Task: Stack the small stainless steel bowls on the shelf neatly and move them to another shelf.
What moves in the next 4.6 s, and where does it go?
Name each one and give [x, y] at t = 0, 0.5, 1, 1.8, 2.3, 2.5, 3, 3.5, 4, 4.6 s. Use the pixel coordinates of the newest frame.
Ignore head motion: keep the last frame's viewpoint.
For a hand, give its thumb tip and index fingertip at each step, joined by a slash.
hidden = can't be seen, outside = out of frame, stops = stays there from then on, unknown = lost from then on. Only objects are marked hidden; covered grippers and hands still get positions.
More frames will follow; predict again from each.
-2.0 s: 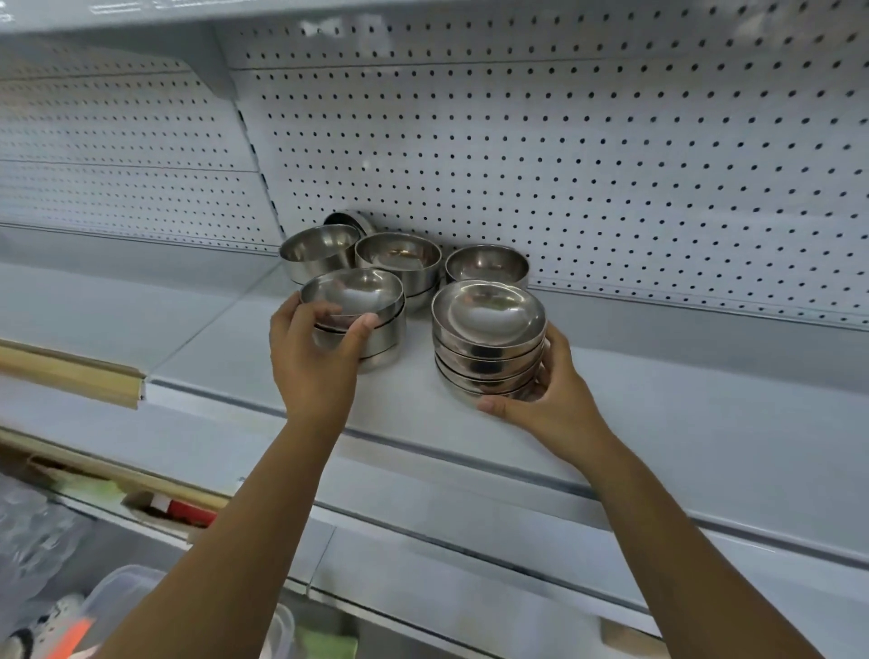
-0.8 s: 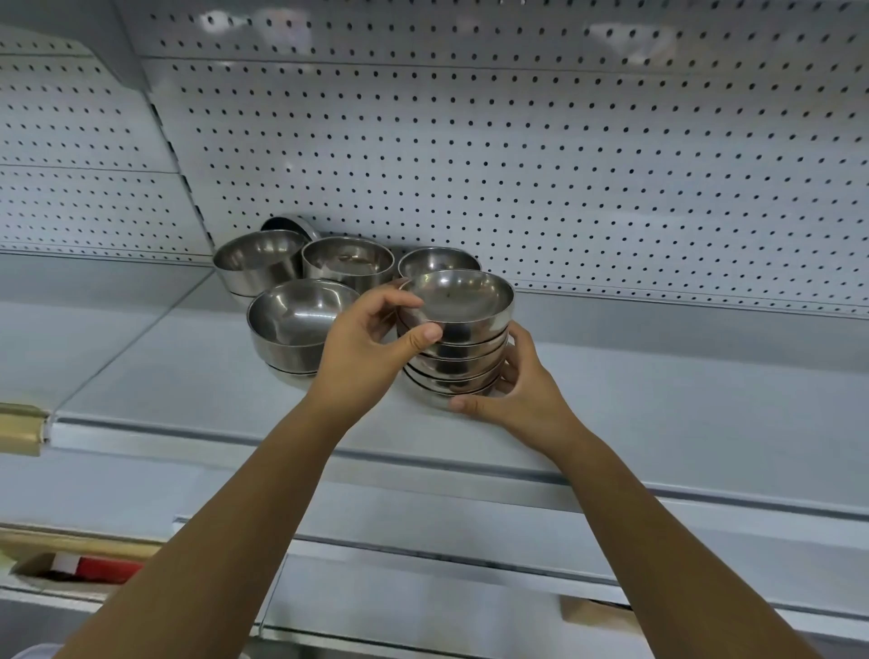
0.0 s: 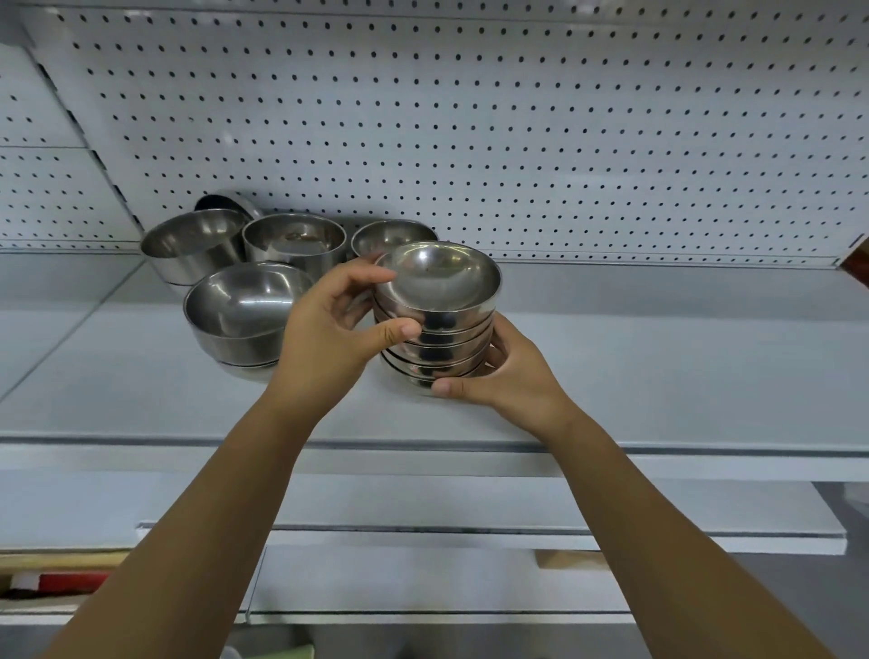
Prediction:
stack of small steel bowls: [436, 347] [740, 419] outside outside outside outside outside outside outside outside
small steel bowl: [437, 284] [770, 340] outside outside outside hidden outside outside outside outside
left hand: [415, 332]/[394, 282] [779, 407]/[742, 329] outside outside outside unknown
right hand: [437, 390]/[457, 322] [733, 470]/[766, 389] outside outside outside unknown

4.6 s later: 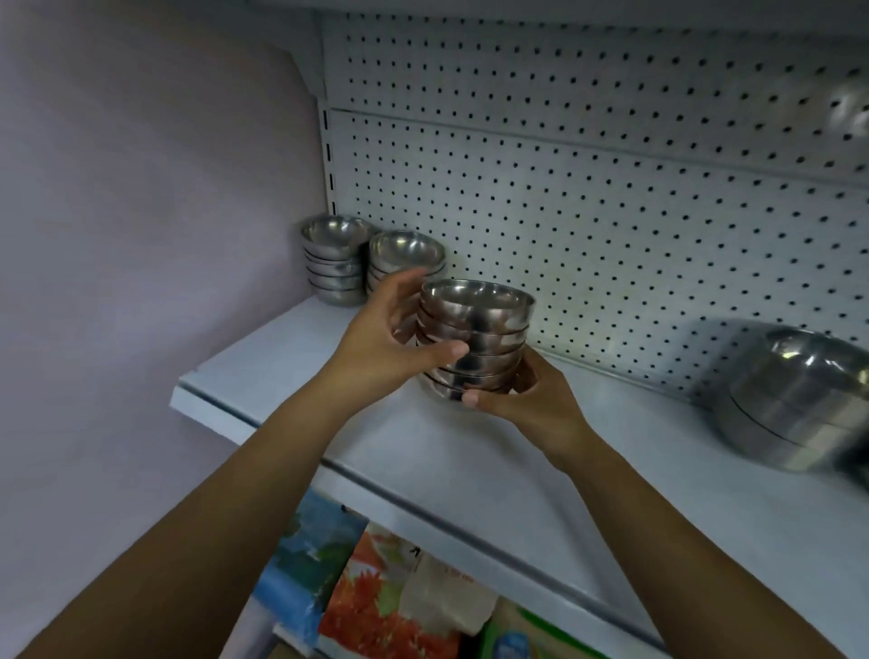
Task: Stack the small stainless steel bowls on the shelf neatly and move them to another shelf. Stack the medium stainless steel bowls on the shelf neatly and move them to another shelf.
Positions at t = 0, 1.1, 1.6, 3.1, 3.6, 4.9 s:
stack of small steel bowls: [470, 359] [478, 319] [479, 312] hidden hidden hidden
small steel bowl: [477, 303] [480, 281] [482, 275] hidden hidden hidden
left hand: [461, 353]/[433, 274] [447, 308]/[450, 291] [440, 311]/[449, 275] unknown
right hand: [464, 402]/[485, 351] [459, 352]/[487, 316] [461, 344]/[502, 315] outside unknown

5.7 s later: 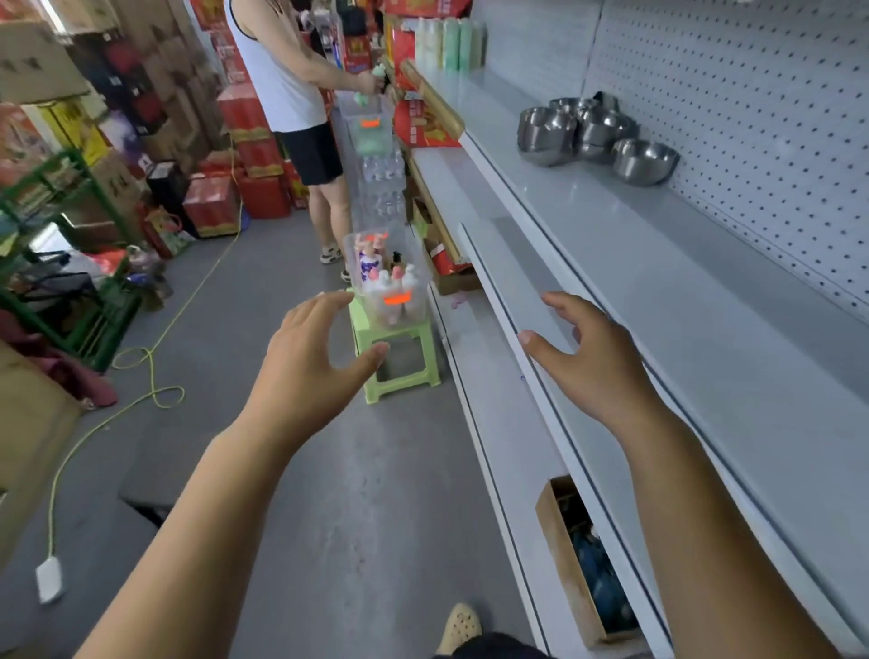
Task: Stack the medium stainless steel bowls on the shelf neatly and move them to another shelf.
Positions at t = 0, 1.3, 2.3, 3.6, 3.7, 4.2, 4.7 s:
medium steel bowl: [546, 130] [546, 130] [567, 125] [558, 155] stops
left hand: [383, 334]/[353, 281] [531, 144]/[524, 114] [535, 149]/[526, 129] [551, 159]/[547, 132] stops
right hand: [526, 320]/[543, 280] [552, 131]/[566, 130] [567, 129]/[573, 134] [604, 147]/[608, 145] [598, 138]/[604, 138] [589, 134]/[600, 136] [598, 122]/[602, 119]

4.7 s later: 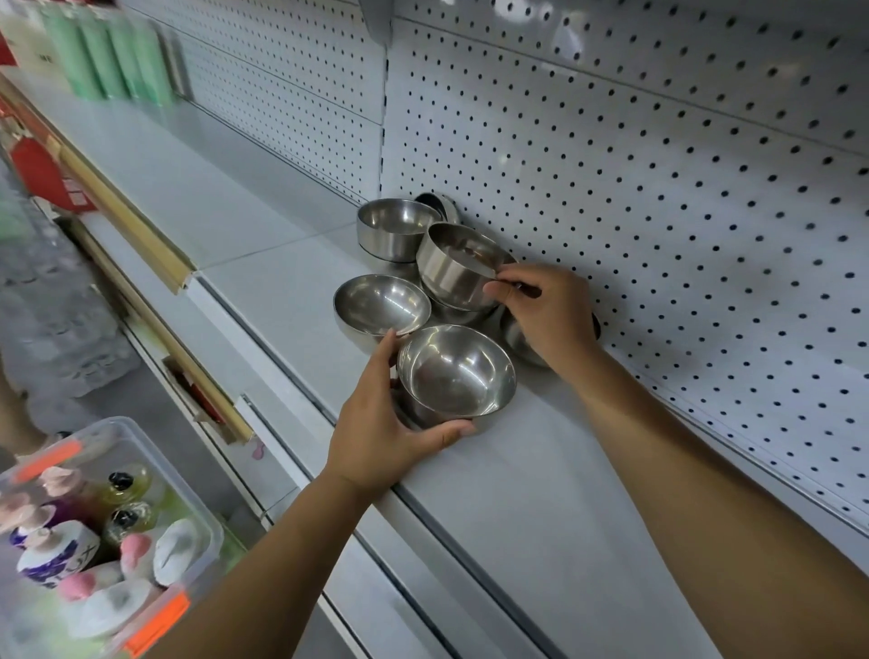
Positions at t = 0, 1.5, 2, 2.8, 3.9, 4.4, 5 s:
medium steel bowl: [455, 376] [447, 419] [439, 407] [451, 409] [450, 412] [447, 416] [423, 398]
medium steel bowl: [463, 265] [467, 361] [448, 349] [447, 347] [451, 380] [464, 387] [454, 381]
medium steel bowl: [530, 340] [530, 340] [557, 331] [571, 314] [474, 338] [475, 337] [437, 320]
left hand: [474, 432]/[400, 325] [461, 433]/[421, 343] [452, 408]/[403, 335] [452, 405]/[410, 340] [429, 386]/[409, 344] [374, 349]/[413, 344] [384, 249]/[367, 232]
right hand: [490, 289]/[492, 281] [548, 391]/[577, 368] [535, 357]/[582, 334] [553, 339]/[578, 321] [470, 377]/[505, 305] [427, 425]/[525, 348] [397, 396]/[515, 361]

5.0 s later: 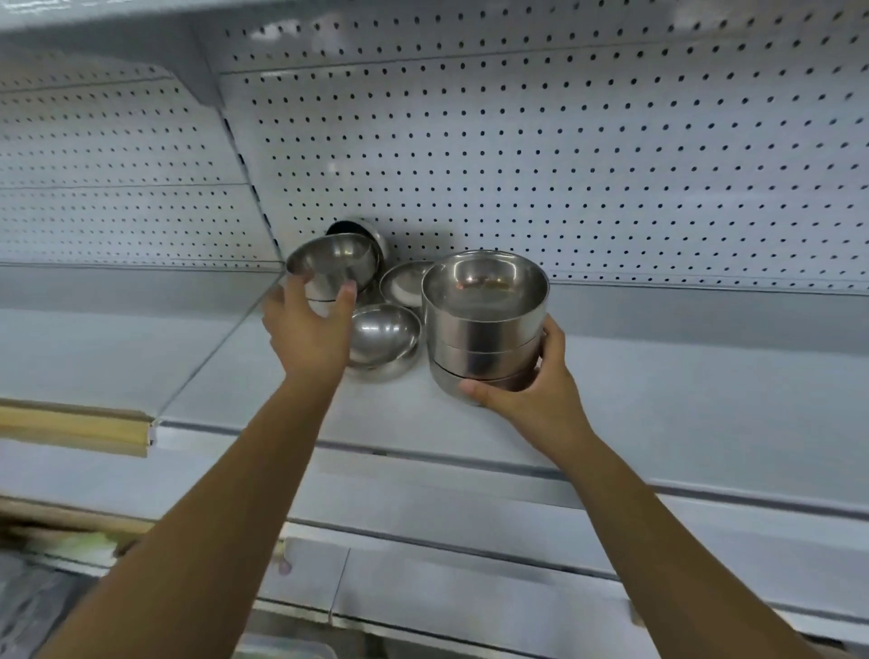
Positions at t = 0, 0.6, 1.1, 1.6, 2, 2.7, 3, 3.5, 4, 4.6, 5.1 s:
medium steel bowl: [481, 380] [473, 378] [474, 379] [475, 381] [474, 379] [540, 378] [742, 427] outside hidden hidden hidden
medium steel bowl: [483, 356] [477, 355] [478, 356] [479, 356] [477, 355] [546, 352] [750, 397] outside hidden hidden hidden
medium steel bowl: [485, 302] [482, 301] [483, 301] [482, 326] [481, 326] [552, 318] [771, 360] outside hidden hidden hidden
medium steel bowl: [333, 265] [332, 266] [403, 200] [482, 264] [489, 267] [567, 249] [789, 272] outside hidden hidden hidden
left hand: [351, 286]/[319, 281] [335, 284]/[325, 279] [391, 249]/[374, 235] [456, 295]/[445, 273] [469, 307]/[429, 223] [558, 295]/[531, 216] [797, 357]/[733, 223] outside unknown
right hand: [460, 393]/[522, 310] [456, 393]/[518, 311] [455, 394]/[517, 310] [455, 392]/[517, 309] [451, 403]/[537, 304] [525, 400]/[589, 319] [695, 446]/[782, 355] outside unknown

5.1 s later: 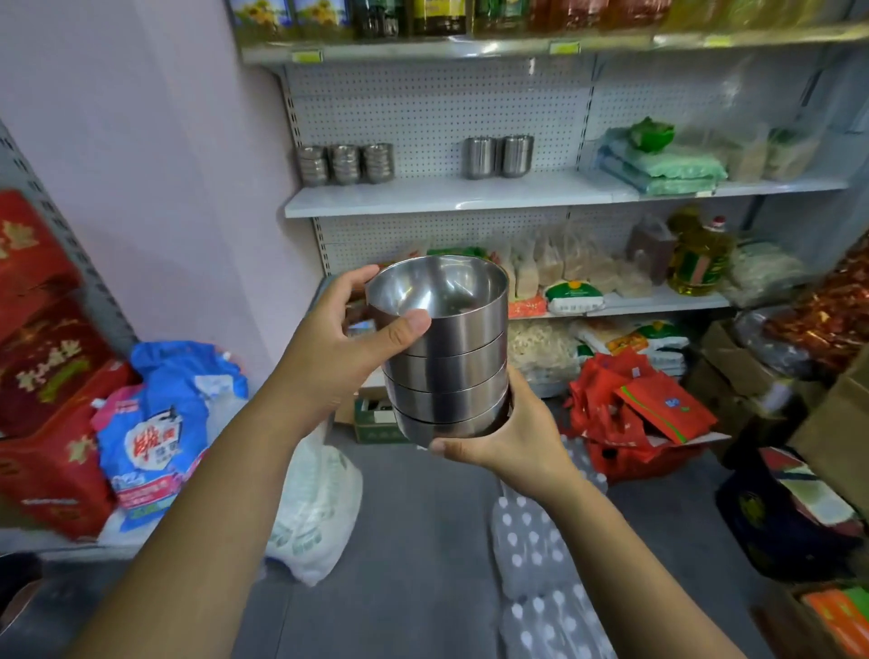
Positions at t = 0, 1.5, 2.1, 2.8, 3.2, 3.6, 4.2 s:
medium steel bowl: [449, 421] [518, 187] [537, 167] [547, 167] [553, 163] stops
medium steel bowl: [447, 395] [521, 178] [540, 161] [549, 161] [554, 157] stops
medium steel bowl: [444, 363] [525, 168] [543, 152] [551, 154] [555, 150] stops
medium steel bowl: [437, 303] [531, 148] [548, 135] [555, 140] [557, 136] stops
left hand: [428, 312]/[390, 261] [514, 149]/[515, 144] [531, 137]/[533, 132] [538, 144]/[541, 138] [543, 138]/[546, 135] [546, 142]/[550, 131] [539, 144]/[546, 127]
right hand: [436, 443]/[473, 356] [509, 198]/[537, 180] [528, 179]/[552, 161] [536, 174]/[561, 164] [543, 172]/[565, 159] stops

